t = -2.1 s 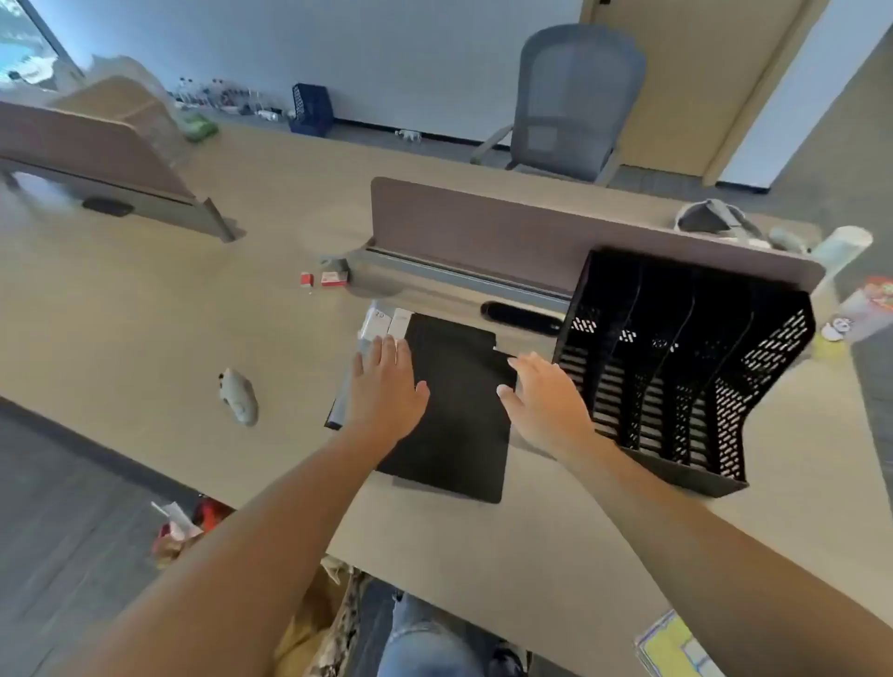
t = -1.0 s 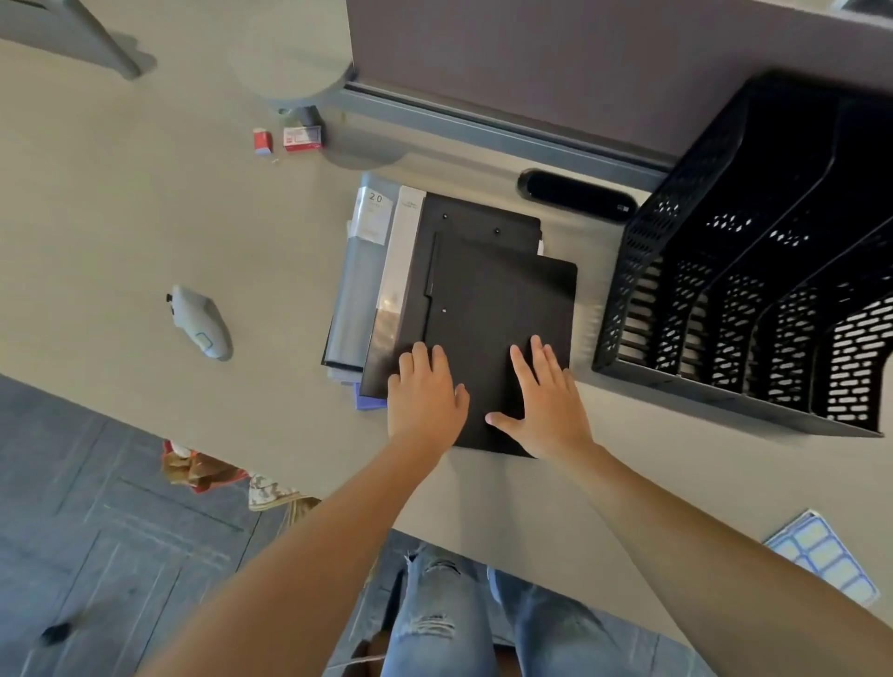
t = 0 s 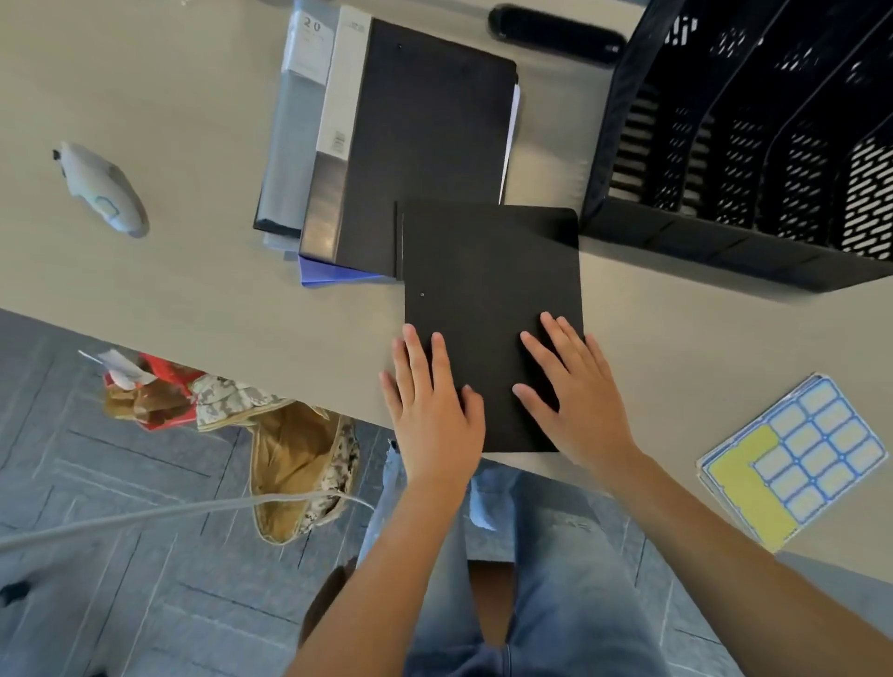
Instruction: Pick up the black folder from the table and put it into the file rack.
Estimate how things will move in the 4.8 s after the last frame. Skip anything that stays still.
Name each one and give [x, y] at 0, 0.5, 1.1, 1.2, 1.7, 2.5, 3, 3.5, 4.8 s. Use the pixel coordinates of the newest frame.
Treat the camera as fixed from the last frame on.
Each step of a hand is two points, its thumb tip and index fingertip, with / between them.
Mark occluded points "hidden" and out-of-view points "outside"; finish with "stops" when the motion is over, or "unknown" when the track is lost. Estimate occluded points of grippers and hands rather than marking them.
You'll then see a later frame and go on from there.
plain black folder: [493, 325] [481, 342] [579, 434] [594, 437] [587, 416] [580, 414] stops
yellow sheet of blue-bordered labels: [795, 461] [795, 461] [795, 461] [795, 461] [795, 461] [774, 438] [793, 468] [780, 473] [791, 493]
stack of label sheets: hidden hidden hidden hidden hidden [784, 470] [805, 489] [780, 487] [780, 487]
left hand: [460, 387]/[432, 339] [476, 396]/[429, 348] [565, 454]/[532, 400] [591, 454]/[575, 396] [614, 440]/[609, 381] [788, 551]/[788, 459] [803, 546]/[783, 460] [775, 512]/[777, 457] [780, 501]/[786, 453]
right hand: [521, 378]/[530, 330] [518, 394]/[527, 339] [612, 470]/[638, 424] [647, 466]/[679, 424] [673, 454]/[705, 413] [856, 481]/[875, 452] [856, 549]/[878, 519] [808, 472]/[832, 463] [854, 463]/[845, 462]

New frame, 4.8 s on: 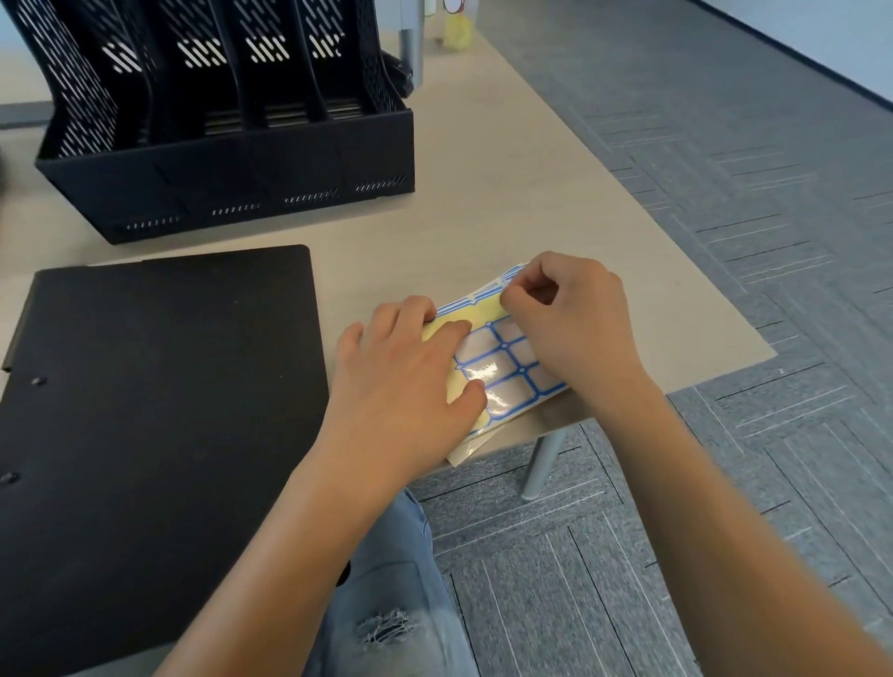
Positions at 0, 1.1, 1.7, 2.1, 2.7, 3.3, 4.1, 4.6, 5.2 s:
plain black folder: [160, 426] [160, 426] [160, 426] [160, 426] [165, 420] [167, 402] outside outside outside
yellow sheet of blue-bordered labels: [488, 363] [479, 383] stops
stack of label sheets: [486, 368] [456, 405] hidden hidden hidden hidden hidden hidden hidden
white label with blue border: [513, 297] [438, 320] [252, 360] [199, 358] [236, 361] [243, 325] outside outside outside
left hand: [476, 377]/[462, 328] [417, 348]/[441, 314] [210, 367]/[227, 353] [154, 375]/[157, 366] [47, 351]/outside [5, 379]/outside unknown
right hand: [513, 291]/[509, 297] [461, 318]/[441, 328] [290, 356]/[294, 365] [241, 351]/[249, 359] [256, 348]/[264, 357] [264, 318]/[273, 322] outside outside outside

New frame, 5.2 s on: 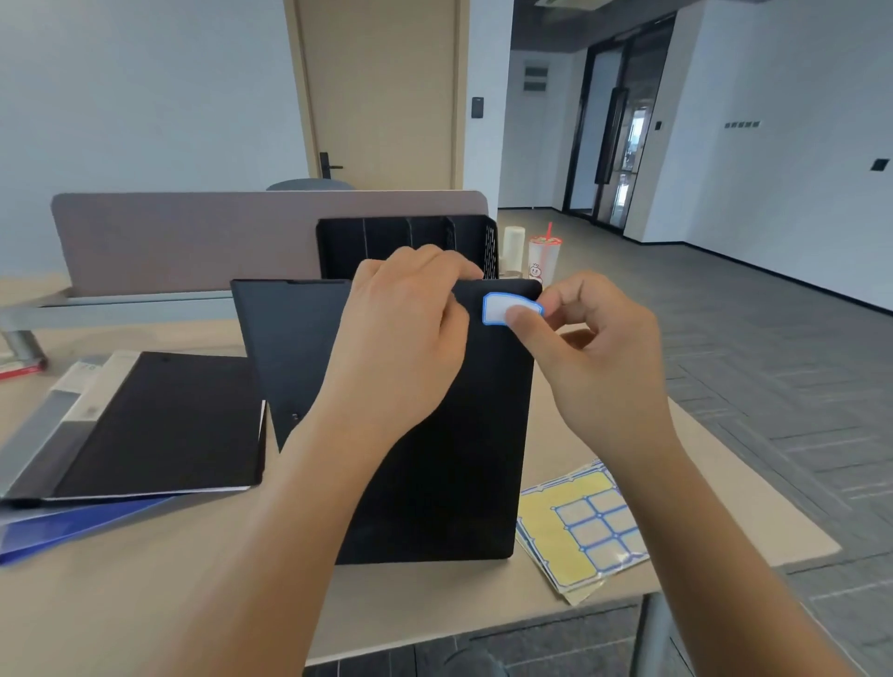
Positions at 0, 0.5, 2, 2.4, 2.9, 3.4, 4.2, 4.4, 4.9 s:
left hand: [444, 293]/[473, 276] [499, 302]/[487, 277] [490, 295]/[490, 277] [486, 297]/[485, 279] [483, 297]/[486, 279] [483, 299]/[483, 281] [483, 297]/[485, 282] stops

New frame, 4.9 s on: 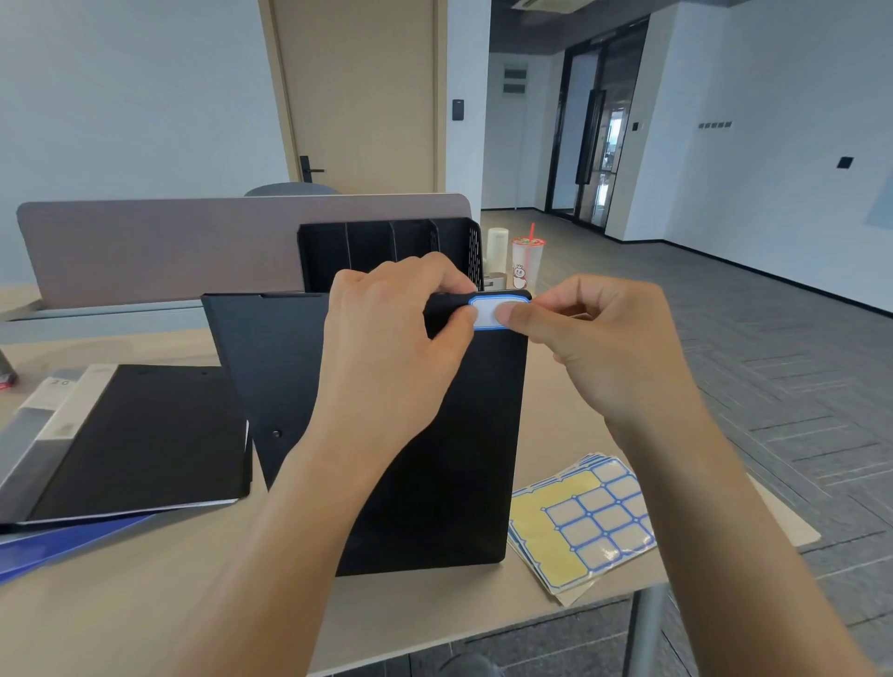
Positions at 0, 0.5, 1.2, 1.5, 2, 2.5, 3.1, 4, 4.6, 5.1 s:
plain black folder: [388, 440] [389, 439] [388, 441] [387, 441] [387, 445] [385, 447] [385, 448] [382, 453] [380, 465] [367, 464]
white label with blue border: [497, 311] [499, 311] [496, 311] [498, 314] [497, 317] [495, 315] [494, 315] [497, 320] [493, 325] [482, 326]
left hand: [470, 304]/[473, 291] [475, 295]/[469, 292] [466, 302]/[464, 286] [472, 313]/[465, 290] [472, 295]/[475, 293] [467, 300]/[472, 285] [452, 321]/[466, 288] [471, 301]/[477, 298] [456, 324]/[457, 280] [283, 421]/[225, 393]
right hand: [504, 299]/[522, 314] [520, 300]/[521, 304] [524, 324]/[521, 310] [523, 328]/[522, 321] [511, 313]/[505, 302] [525, 318]/[508, 304] [518, 330]/[510, 313] [532, 310]/[511, 309] [479, 421]/[474, 411] [469, 430]/[460, 412]

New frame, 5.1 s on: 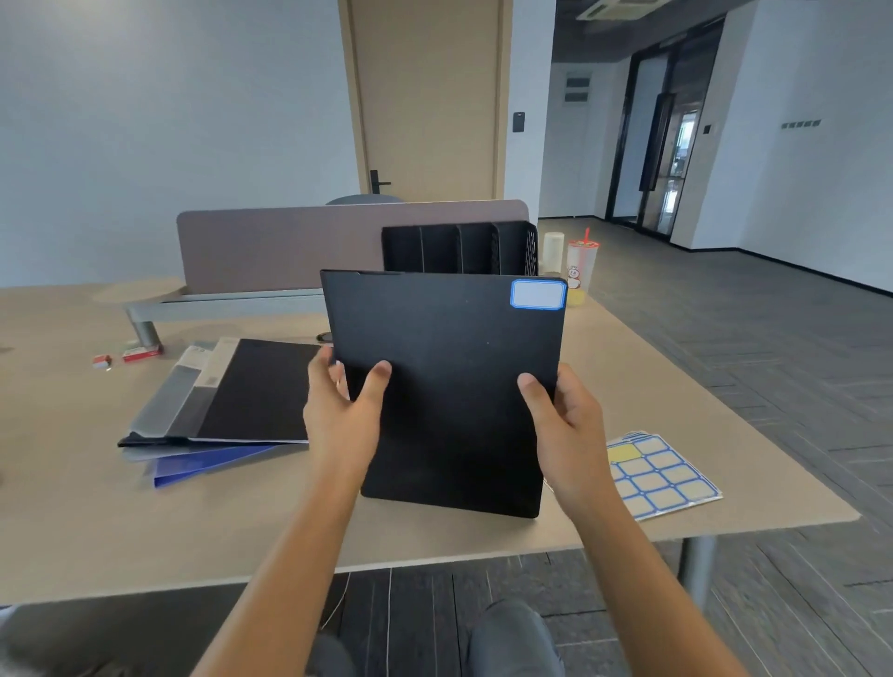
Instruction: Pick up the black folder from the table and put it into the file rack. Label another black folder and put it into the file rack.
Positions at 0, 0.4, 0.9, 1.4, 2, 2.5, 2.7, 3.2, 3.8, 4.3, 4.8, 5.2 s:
plain black folder: [446, 395] [447, 393] [472, 301] [435, 256] [404, 267] [391, 290] stops
black folder with white and grey spine: [258, 388] [258, 388] [258, 388] [258, 388] [258, 388] [258, 388] [258, 388] [258, 388] [258, 388] [258, 388] [277, 402] [311, 450]
white label with blue border: [537, 295] [526, 286] [533, 201] [445, 167] [395, 185] [377, 233] [370, 234] [370, 232] [370, 231] [370, 231] [370, 231] hidden
left hand: [385, 362]/[344, 343] [385, 381]/[375, 370] [399, 372]/[379, 348] [412, 434]/[398, 408] [412, 450]/[396, 439] [412, 448]/[396, 434] [412, 445]/[396, 432] [411, 434]/[396, 409] [409, 432]/[395, 414] [291, 415]/[273, 399] [267, 444]/[246, 429] [305, 487]/[280, 459]
right hand: [524, 376]/[518, 362] [501, 411]/[501, 391] [496, 328]/[503, 306] [448, 276]/[451, 268] [400, 279]/[409, 266] [387, 318]/[395, 293] [377, 323]/[386, 291] [376, 336]/[390, 297] [394, 352]/[407, 325] [356, 423]/[363, 400] [309, 446]/[319, 421] [348, 517]/[358, 475]

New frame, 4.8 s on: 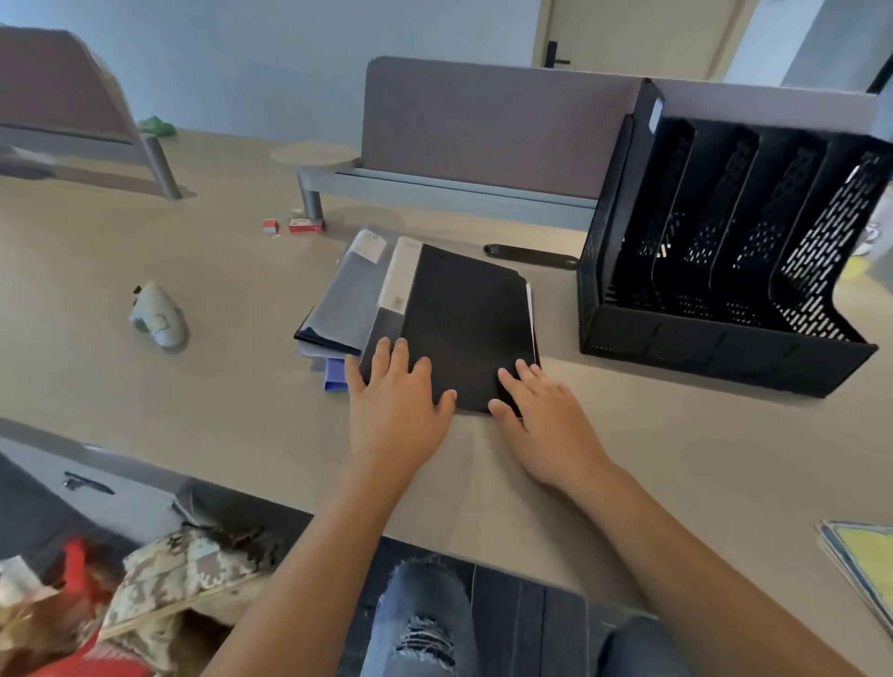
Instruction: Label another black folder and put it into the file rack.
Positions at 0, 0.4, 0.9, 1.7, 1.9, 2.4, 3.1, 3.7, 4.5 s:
black folder with white and grey spine: [458, 328] [501, 405] [562, 504] [646, 532] [631, 528] stops
yellow sheet of blue-bordered labels: [865, 561] [865, 561] [865, 561] [865, 561] [865, 561] outside outside outside outside
left hand: [452, 383]/[425, 354] [503, 461]/[470, 411] [596, 561]/[560, 486] [814, 615]/[739, 538] outside/[871, 558] outside outside outside outside
right hand: [494, 396]/[502, 363] [553, 518]/[558, 457] outside/[647, 598] outside outside outside outside outside outside

